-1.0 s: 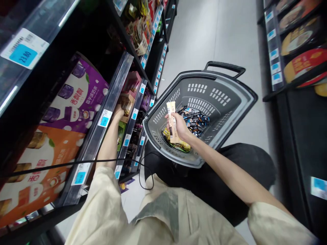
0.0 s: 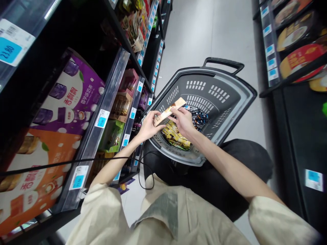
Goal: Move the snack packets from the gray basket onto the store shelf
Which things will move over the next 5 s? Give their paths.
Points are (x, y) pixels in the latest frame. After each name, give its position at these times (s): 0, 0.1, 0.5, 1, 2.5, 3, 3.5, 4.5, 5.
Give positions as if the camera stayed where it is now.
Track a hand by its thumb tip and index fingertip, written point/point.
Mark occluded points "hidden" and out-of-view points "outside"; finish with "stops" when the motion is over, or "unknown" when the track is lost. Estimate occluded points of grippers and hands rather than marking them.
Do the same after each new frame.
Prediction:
beige snack stick packet: (170, 112) (170, 112) (159, 115) (131, 88) hidden hidden hidden hidden hidden
bunch of yellow snack packets: hidden hidden hidden hidden hidden hidden hidden (179, 102) (178, 109)
left hand: (164, 124)/(159, 115) (161, 120)/(155, 110) (161, 111)/(150, 102) (133, 97)/(132, 92) (164, 125)/(166, 121) (160, 126)/(162, 123) (162, 124)/(165, 124) (158, 113)/(157, 111) (166, 119)/(169, 116)
right hand: (170, 108)/(173, 109) (171, 108)/(174, 108) (161, 122)/(165, 122) (158, 129)/(157, 128) (178, 137)/(175, 130) (165, 140)/(168, 140) unknown

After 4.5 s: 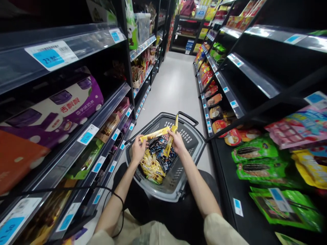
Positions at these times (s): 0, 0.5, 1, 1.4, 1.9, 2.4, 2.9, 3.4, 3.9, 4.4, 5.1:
bunch of yellow snack packets: (163, 134) (162, 139) (156, 135) (143, 140) (144, 134) (142, 134) (145, 134) (147, 137) (147, 136) (155, 131) (152, 134)
left hand: (146, 140)/(144, 137) (150, 146)/(152, 144) (149, 138)/(142, 138) (130, 133)/(124, 135) (148, 139)/(142, 136) (145, 137)/(143, 137) (151, 142)/(148, 139) (150, 140)/(149, 138) (151, 142)/(149, 137) (152, 141)/(153, 141) (154, 149)/(154, 140)
right hand: (167, 130)/(169, 129) (164, 126)/(164, 131) (162, 127)/(164, 127) (153, 144)/(154, 141) (147, 142)/(154, 141) (157, 130)/(156, 133) (157, 131)/(157, 129) (149, 143)/(147, 132) (151, 136)/(148, 134) (153, 133)/(153, 132) (145, 141)/(149, 138)

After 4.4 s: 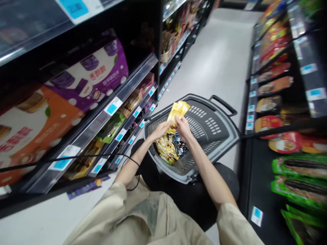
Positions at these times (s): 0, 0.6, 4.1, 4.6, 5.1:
left hand: (172, 123)/(172, 124) (172, 133)/(174, 124) (170, 169)/(169, 171) (169, 171)/(169, 173) (170, 170)/(169, 170)
right hand: (175, 116)/(174, 115) (165, 122)/(169, 120) unknown

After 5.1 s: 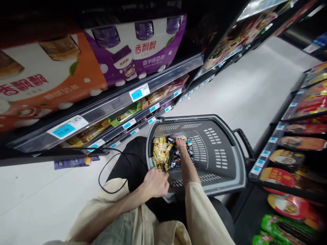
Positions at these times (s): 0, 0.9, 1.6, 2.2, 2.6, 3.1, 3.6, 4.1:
bunch of black and blue snack packets: (179, 140) (198, 133) (185, 131) (188, 130) (182, 126) (181, 128) (187, 125) (178, 119)
black and pink snack packets: hidden (209, 139) (197, 138) (196, 134) (197, 136) (198, 135) (206, 138) (220, 144)
left hand: (166, 181)/(164, 180) (195, 138)/(191, 135) (183, 125)/(182, 129) (190, 141)/(187, 129) (184, 129)/(182, 125) (184, 124)/(188, 129) (191, 135)/(187, 125) (184, 126)/(179, 123)
right hand: (177, 145)/(175, 139) (193, 139)/(196, 134) (188, 133)/(189, 133) (195, 128)/(191, 128) (197, 129)/(196, 128) (192, 134)/(193, 133) (204, 127)/(202, 129) (214, 132)/(219, 131)

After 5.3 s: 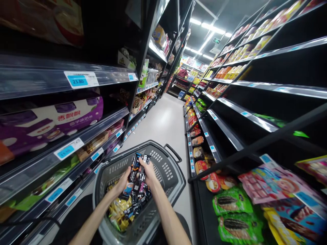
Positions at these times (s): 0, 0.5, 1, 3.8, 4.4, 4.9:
bunch of black and blue snack packets: (134, 170) (137, 169) (128, 163) hidden hidden hidden
black and pink snack packets: (143, 171) (145, 168) (142, 173) (141, 172) (123, 186) (122, 180)
right hand: (139, 157)/(140, 159) (140, 158)/(144, 159) (136, 162)/(141, 161) (144, 155)/(140, 161) (133, 165)/(129, 171) (125, 171)/(127, 174)

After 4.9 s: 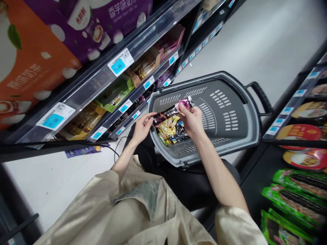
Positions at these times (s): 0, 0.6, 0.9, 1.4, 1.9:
black and pink snack packets: (173, 112) (153, 110) (154, 118) (132, 107) (153, 101)
left hand: (154, 118)/(155, 114) (144, 109)/(140, 106) (157, 115)/(151, 102) (133, 109)/(121, 97) (155, 105)/(153, 97)
right hand: (178, 103)/(179, 107) (163, 119)/(167, 114) (151, 134)/(156, 132) (160, 147)/(161, 142) (170, 154)/(165, 148)

